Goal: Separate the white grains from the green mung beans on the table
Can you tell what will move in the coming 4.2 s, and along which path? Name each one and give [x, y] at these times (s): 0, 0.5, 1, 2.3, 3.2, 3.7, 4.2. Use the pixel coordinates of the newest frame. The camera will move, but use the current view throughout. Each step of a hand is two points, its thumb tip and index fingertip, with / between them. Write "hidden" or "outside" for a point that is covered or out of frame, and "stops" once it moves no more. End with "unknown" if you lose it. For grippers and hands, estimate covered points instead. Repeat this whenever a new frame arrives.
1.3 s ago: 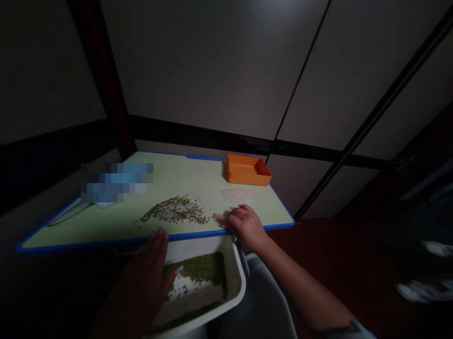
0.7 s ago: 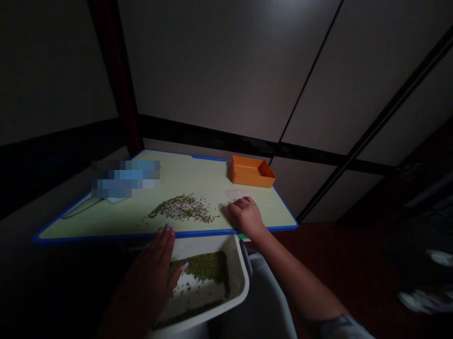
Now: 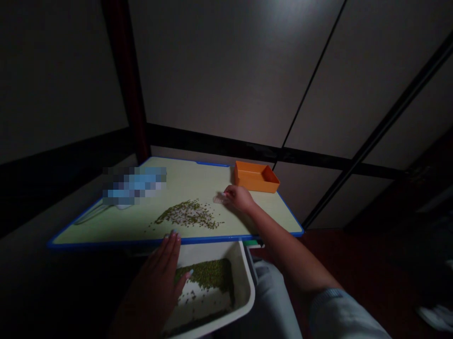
small clear plastic scraper: [220, 199] [212, 190] [227, 202] hidden [196, 193] [201, 199] [212, 204]
left hand: [188, 270]/[182, 239] [188, 273]/[181, 240] [189, 277]/[181, 241] [180, 275]/[179, 242] [184, 274]/[180, 242] [187, 273]/[181, 241] [189, 275]/[181, 240]
right hand: [224, 195]/[224, 196] [218, 185]/[218, 187] [227, 197]/[230, 200] unknown

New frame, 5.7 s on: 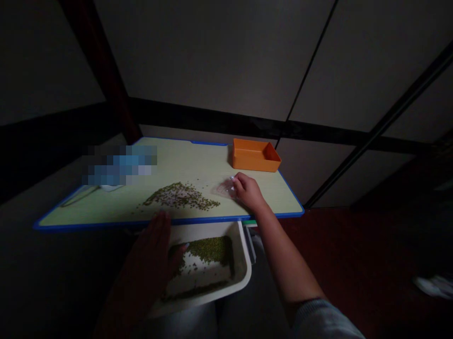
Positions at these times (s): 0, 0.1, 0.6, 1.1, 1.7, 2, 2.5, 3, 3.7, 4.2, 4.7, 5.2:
small clear plastic scraper: [224, 189] [225, 190] [226, 194] [228, 197] [229, 200] [228, 205] [230, 197] [226, 197] [228, 196] [226, 201] [226, 196] [226, 195]
right hand: [232, 179]/[233, 187] [231, 180]/[233, 187] [229, 183]/[233, 191] [228, 187]/[233, 194] [230, 191]/[234, 198] [228, 195]/[233, 202] [232, 188]/[236, 197] [229, 188]/[232, 196] [234, 186]/[236, 195] [228, 191]/[232, 199] [232, 187]/[235, 194] [231, 186]/[235, 191]

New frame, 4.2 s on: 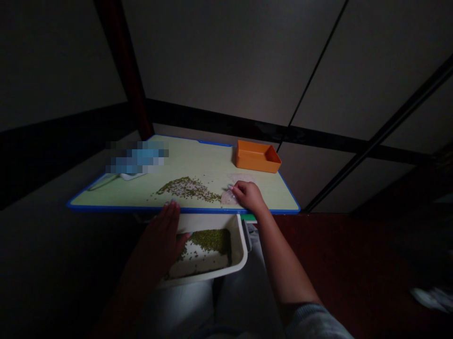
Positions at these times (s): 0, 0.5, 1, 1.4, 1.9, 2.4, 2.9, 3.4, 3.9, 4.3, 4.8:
small clear plastic scraper: [229, 196] [229, 192] [228, 191] [228, 191] [228, 191] [229, 189] [233, 186] [226, 190] [226, 192] [226, 195] [229, 188]
right hand: [231, 188]/[234, 195] [235, 184]/[237, 191] [234, 183]/[237, 188] [235, 182]/[238, 188] [233, 183]/[236, 189] [236, 182]/[238, 187] [240, 180]/[242, 184] [232, 184]/[236, 188] [231, 185]/[234, 190] [230, 187]/[233, 192] [233, 181]/[236, 185]

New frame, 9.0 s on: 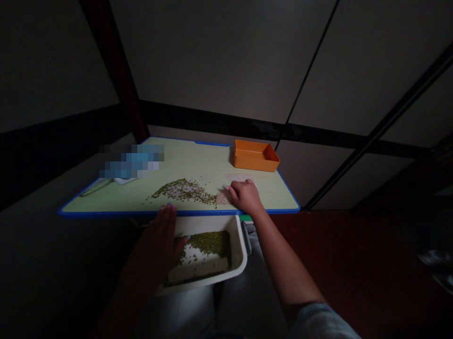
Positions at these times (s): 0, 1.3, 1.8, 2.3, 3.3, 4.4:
right hand: [227, 188]/[231, 193] [225, 191]/[229, 196] [226, 190]/[230, 195] [225, 189]/[230, 193] [233, 187]/[237, 193] [237, 187]/[240, 193]

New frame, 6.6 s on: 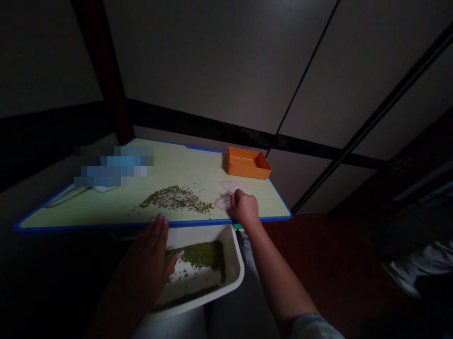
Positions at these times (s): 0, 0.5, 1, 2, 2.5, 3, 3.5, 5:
small clear plastic scraper: [224, 202] [224, 194] [215, 195] [218, 196] [217, 199] [218, 202] [219, 205] [217, 202]
right hand: [232, 194]/[234, 199] [231, 189]/[235, 191] [223, 188]/[227, 191] [225, 190]/[230, 190] [223, 191]/[227, 194] [223, 194]/[226, 199] stops

